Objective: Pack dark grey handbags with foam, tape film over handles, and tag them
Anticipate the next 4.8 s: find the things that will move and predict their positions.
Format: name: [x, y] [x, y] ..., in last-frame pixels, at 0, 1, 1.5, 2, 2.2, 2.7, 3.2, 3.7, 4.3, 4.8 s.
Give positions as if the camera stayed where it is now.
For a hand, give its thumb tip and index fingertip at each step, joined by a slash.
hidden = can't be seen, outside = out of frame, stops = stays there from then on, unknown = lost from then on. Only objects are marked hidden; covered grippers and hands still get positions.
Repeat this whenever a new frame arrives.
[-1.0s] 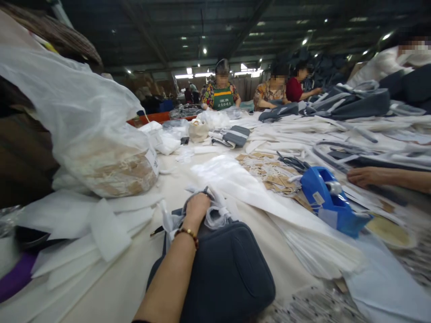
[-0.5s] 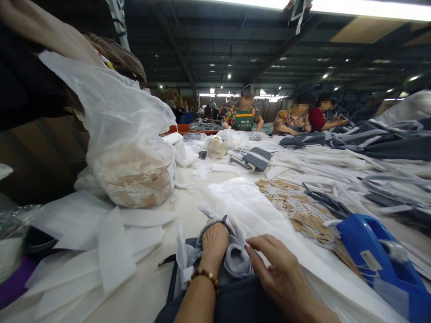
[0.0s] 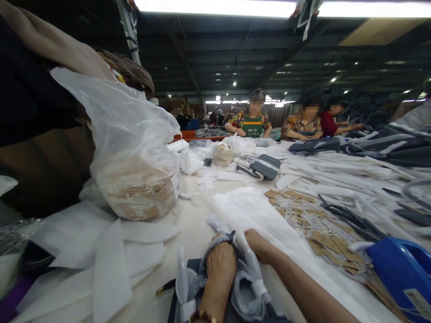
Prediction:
dark grey handbag: [229, 310] [226, 309] [226, 314] outside outside stops
translucent film strip: hidden hidden hidden hidden [231, 254] [229, 243] [230, 281] outside outside outside
right hand: [229, 237]/[229, 240] [224, 236]/[227, 244] [232, 240]/[235, 242] [243, 259]/[245, 262] [245, 256]/[246, 261] [223, 264]/[225, 261] [227, 309]/[227, 320] outside outside outside

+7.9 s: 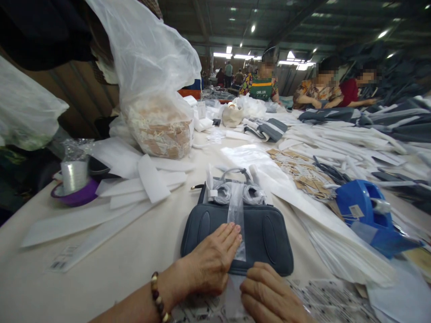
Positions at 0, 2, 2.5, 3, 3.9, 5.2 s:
translucent film strip: [236, 229] [239, 214] stops
piece of clear tape: hidden [392, 227] [412, 260] [333, 233] [236, 200] hidden
right hand: [251, 292]/[239, 301] [393, 216]/[389, 219] [421, 265]/[411, 269] [316, 266]/[315, 285] [238, 205]/[240, 198] [414, 217]/[411, 220]

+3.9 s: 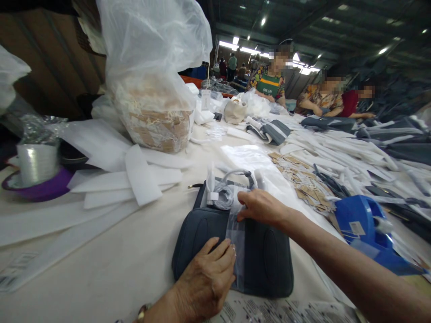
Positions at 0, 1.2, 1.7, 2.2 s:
piece of clear tape: hidden [413, 249] [420, 278] [402, 284]
right hand: [239, 215]/[241, 207] [421, 243]/[416, 246] outside/[418, 283] [421, 307]/[406, 299]

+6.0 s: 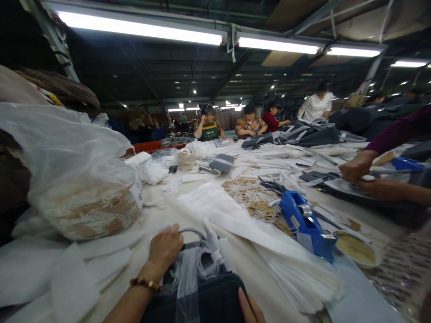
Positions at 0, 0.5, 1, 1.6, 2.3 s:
brown paper hang tag: hidden [272, 220] [284, 202] [261, 223] [282, 243]
left hand: [171, 235]/[173, 236] [175, 240]/[172, 229] [172, 252]/[171, 244] [252, 270]/[254, 260] [265, 276]/[264, 268]

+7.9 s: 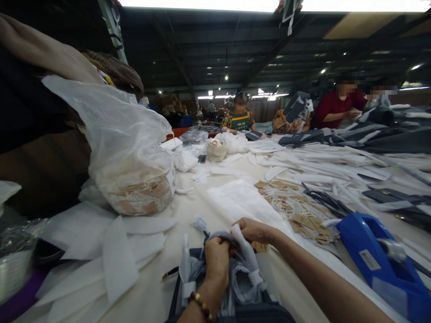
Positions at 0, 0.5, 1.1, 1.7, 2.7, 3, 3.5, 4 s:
brown paper hang tag: [259, 246] hidden hidden [232, 259] [230, 269] [233, 272] [239, 276] [245, 280]
left hand: [232, 242]/[235, 239] [228, 245]/[231, 247] [230, 244]/[231, 250] [220, 263]/[224, 257] [232, 308]/[238, 281] [221, 287]/[231, 265] [214, 257]/[219, 267] [239, 320]/[246, 312]
right hand: [227, 242]/[230, 243] [232, 222]/[233, 222] [242, 247]/[234, 248] [235, 268]/[225, 256] [230, 266]/[228, 272] [231, 258]/[226, 264] [240, 249]/[233, 242] [236, 255]/[228, 250]

